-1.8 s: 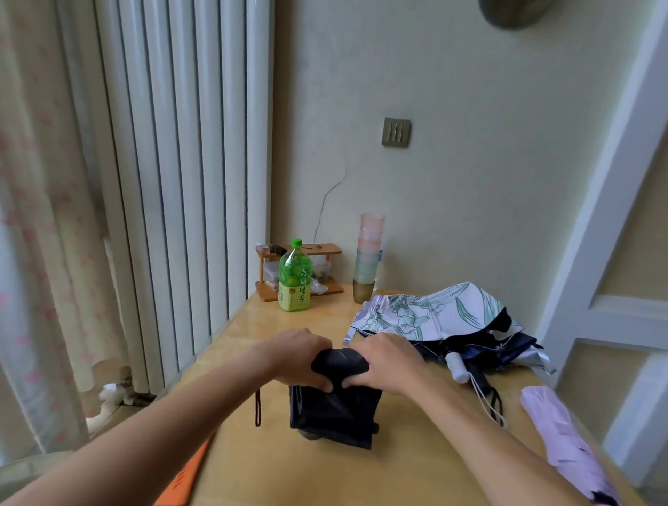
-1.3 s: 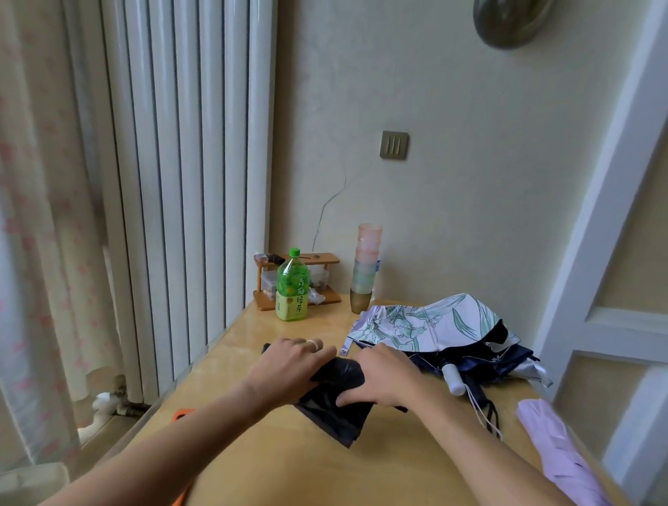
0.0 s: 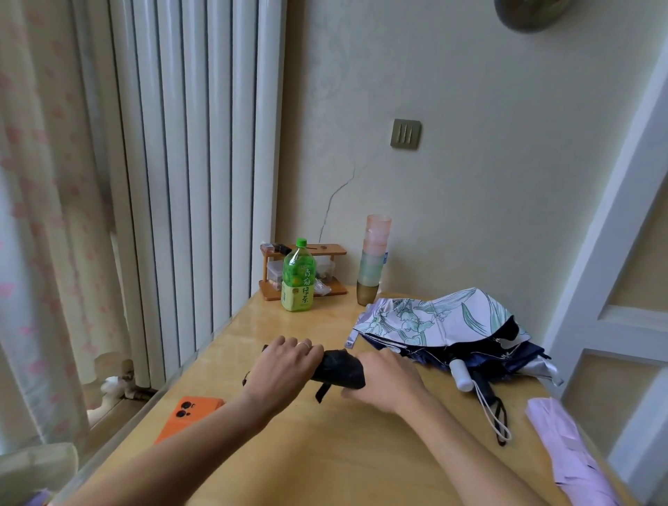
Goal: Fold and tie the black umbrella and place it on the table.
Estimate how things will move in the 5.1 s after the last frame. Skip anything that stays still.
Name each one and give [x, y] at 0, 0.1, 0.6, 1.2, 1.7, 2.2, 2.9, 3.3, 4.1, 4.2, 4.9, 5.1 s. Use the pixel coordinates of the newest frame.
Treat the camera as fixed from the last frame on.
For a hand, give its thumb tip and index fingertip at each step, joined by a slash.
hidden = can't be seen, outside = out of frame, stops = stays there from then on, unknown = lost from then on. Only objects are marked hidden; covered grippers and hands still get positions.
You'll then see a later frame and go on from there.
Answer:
black folding umbrella: [334, 368] [335, 369] [333, 388] [347, 401] [354, 378] [329, 339] [339, 354] [353, 352] [352, 348] [354, 348] [364, 348] [364, 347]
left hand: [307, 377]/[309, 359] [315, 379]/[313, 361] [308, 382]/[307, 375] [320, 388]/[311, 384] [330, 392]/[317, 385] [330, 379]/[320, 376] [313, 369]/[312, 362] [351, 375]/[327, 372] [343, 364]/[322, 372] [344, 366]/[323, 372] [347, 375]/[338, 359] [348, 377]/[339, 361]
right hand: [339, 388]/[354, 367] [349, 374]/[359, 361] [330, 372]/[346, 384] [353, 370]/[357, 373] [390, 332]/[357, 388] [364, 368]/[361, 365] [350, 361]/[356, 364] [359, 356]/[363, 362] [358, 364]/[367, 374] [356, 362]/[365, 374] [363, 358]/[363, 371] [374, 367]/[363, 369]

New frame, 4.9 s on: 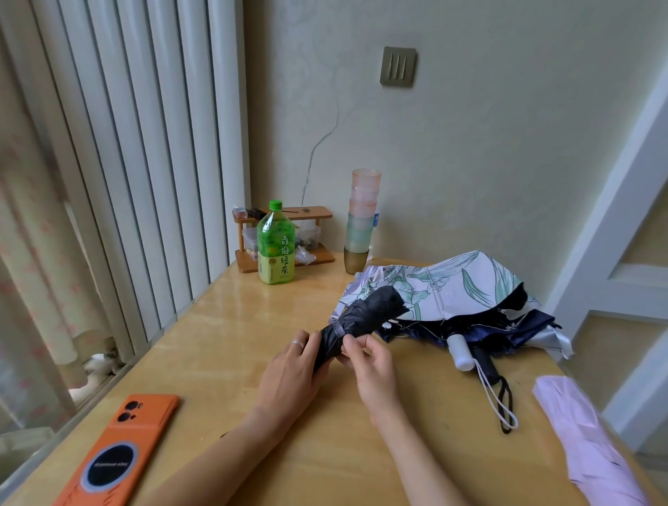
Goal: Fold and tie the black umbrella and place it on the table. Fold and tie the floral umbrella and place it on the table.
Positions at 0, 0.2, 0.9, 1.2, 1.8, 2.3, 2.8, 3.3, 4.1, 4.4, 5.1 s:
black folding umbrella: [347, 328] [347, 327] [350, 328] [352, 334] [360, 354] [355, 368] [354, 376] [411, 409] [566, 483] [563, 484] [564, 445]
left hand: [328, 359]/[317, 341] [329, 361]/[317, 343] [335, 357]/[319, 340] [334, 362]/[323, 340] [346, 393]/[338, 379] [338, 402]/[324, 367] [344, 422]/[335, 437] [424, 448]/[413, 488] [385, 432]/[392, 409] [383, 431]/[392, 409] [328, 373]/[332, 371]
right hand: [345, 340]/[345, 355] [358, 351]/[346, 353] [343, 343]/[359, 349] [347, 343]/[358, 329] [362, 318]/[364, 321] [357, 325]/[363, 331] [372, 320]/[374, 333] [376, 385]/[387, 372] [544, 434]/[579, 415] [539, 433]/[575, 413] [465, 340]/[465, 346]

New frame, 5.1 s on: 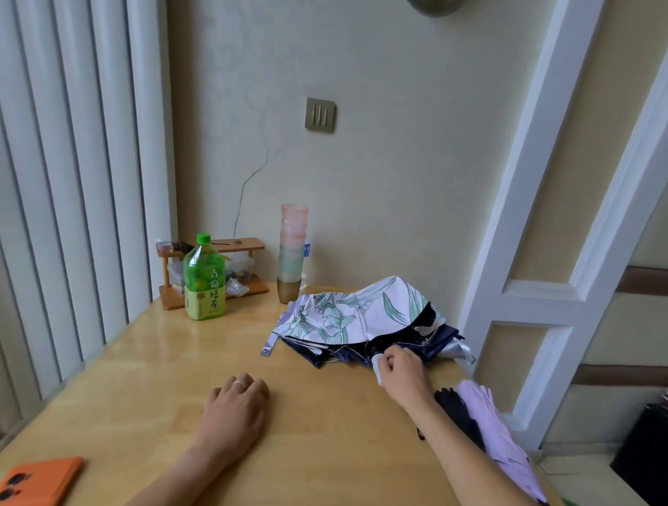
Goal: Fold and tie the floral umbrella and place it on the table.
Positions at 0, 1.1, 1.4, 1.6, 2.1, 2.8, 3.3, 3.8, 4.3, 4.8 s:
white floral umbrella: [355, 316] [224, 334] [225, 382] [209, 392] [220, 393] [215, 385] [224, 376] [232, 361] [226, 366] [213, 378]
left hand: [259, 405]/[263, 404] [176, 323]/[215, 337] [102, 328]/[181, 354] [163, 332]/[183, 345] [189, 342]/[213, 332] [167, 343]/[178, 354] [173, 367]/[170, 368] [195, 371]/[185, 352] [160, 411]/[166, 412] [170, 413]/[172, 433]
right hand: [385, 357]/[386, 363] [287, 393]/[294, 365] [303, 376]/[302, 371] [307, 381]/[295, 366] [302, 357]/[303, 354] [188, 434]/[194, 420] [248, 420]/[236, 408] [251, 397]/[241, 379] [264, 379]/[261, 372] [227, 398]/[241, 336]

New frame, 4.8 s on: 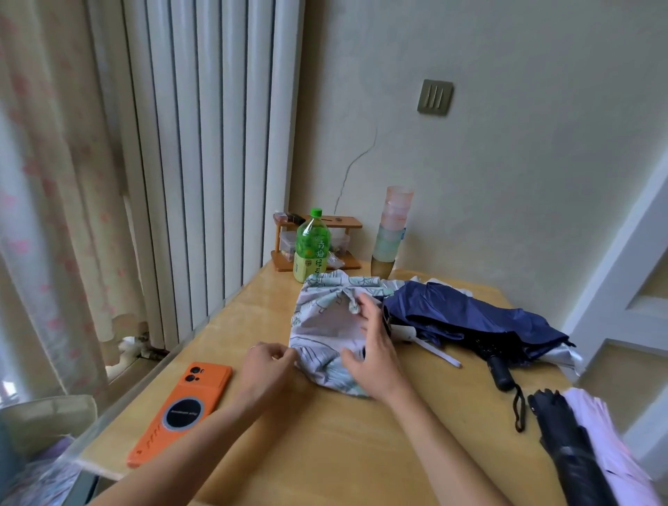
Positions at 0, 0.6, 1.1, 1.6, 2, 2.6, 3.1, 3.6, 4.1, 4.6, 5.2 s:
white floral umbrella: [334, 329] [338, 311] [340, 305] [344, 305] [343, 318] [335, 336] [335, 328] [330, 331] [332, 335] [332, 333] [332, 326]
left hand: [293, 351]/[294, 366] [298, 332]/[302, 342] [312, 325]/[301, 323] [295, 313]/[294, 313] [306, 309]/[314, 311] [311, 345]/[318, 315] [293, 324]/[294, 317] [299, 352]/[285, 359] [285, 384]/[277, 386] [279, 380]/[272, 383] [307, 357]/[308, 360]
right hand: [340, 349]/[355, 299] [366, 318]/[363, 325] [359, 305]/[356, 304] [355, 331]/[353, 337] [369, 309]/[357, 321] [360, 335]/[350, 331] [339, 340]/[333, 328] [341, 338]/[336, 345] [334, 356]/[326, 360] [328, 404]/[334, 391] [341, 370]/[350, 365]

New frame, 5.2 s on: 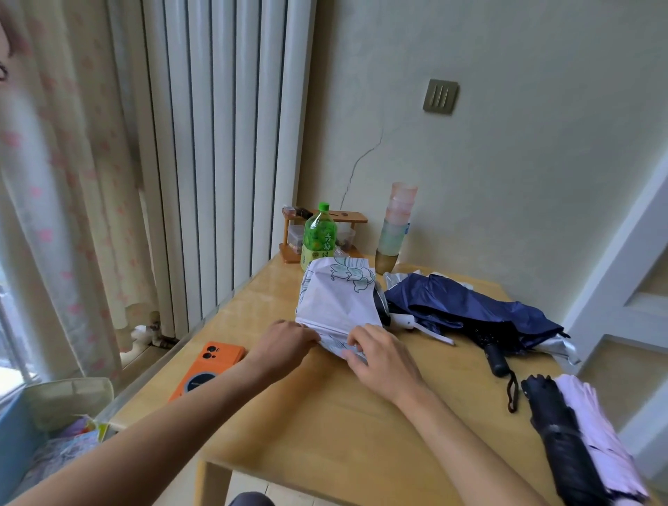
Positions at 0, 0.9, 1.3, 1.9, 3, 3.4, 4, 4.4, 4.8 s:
white floral umbrella: [338, 311] [342, 317] [339, 318] [339, 317] [341, 324] stops
left hand: [315, 339]/[315, 342] [305, 349]/[312, 347] [283, 333]/[302, 324] [293, 345]/[285, 351] [299, 368]/[289, 367] [294, 375]/[285, 376] [299, 317]/[293, 326] [303, 324]/[294, 334] [299, 323]/[289, 330]
right hand: [346, 350]/[354, 346] [355, 363]/[358, 366] [348, 340]/[355, 321] [344, 357]/[355, 384] [386, 381]/[366, 385] [374, 366]/[375, 370] [389, 327]/[383, 332] [393, 347]/[383, 339] [387, 348]/[387, 350]

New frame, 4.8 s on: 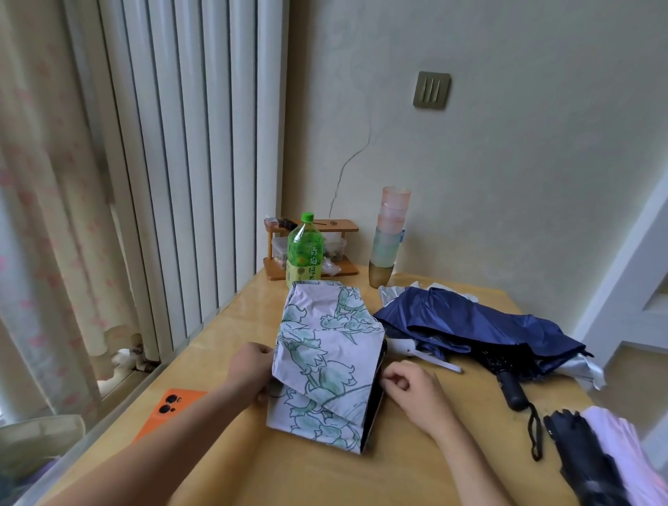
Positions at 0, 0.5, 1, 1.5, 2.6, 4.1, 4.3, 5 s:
white floral umbrella: [328, 360] [328, 354] [329, 354] [331, 353] [328, 345] [328, 361] stops
left hand: [279, 358]/[266, 369] [284, 354]/[267, 372] [283, 396]/[290, 380] [304, 368]/[311, 350] [296, 391]/[299, 385] [275, 424]/[267, 440] [276, 432]/[255, 434] [276, 424]/[267, 442]
right hand: [383, 382]/[383, 385] [386, 364]/[382, 359] [391, 364]/[386, 352] [392, 346]/[387, 355] [330, 371]/[307, 353] [300, 414]/[297, 403] [299, 414]/[296, 400] [323, 388]/[332, 399]

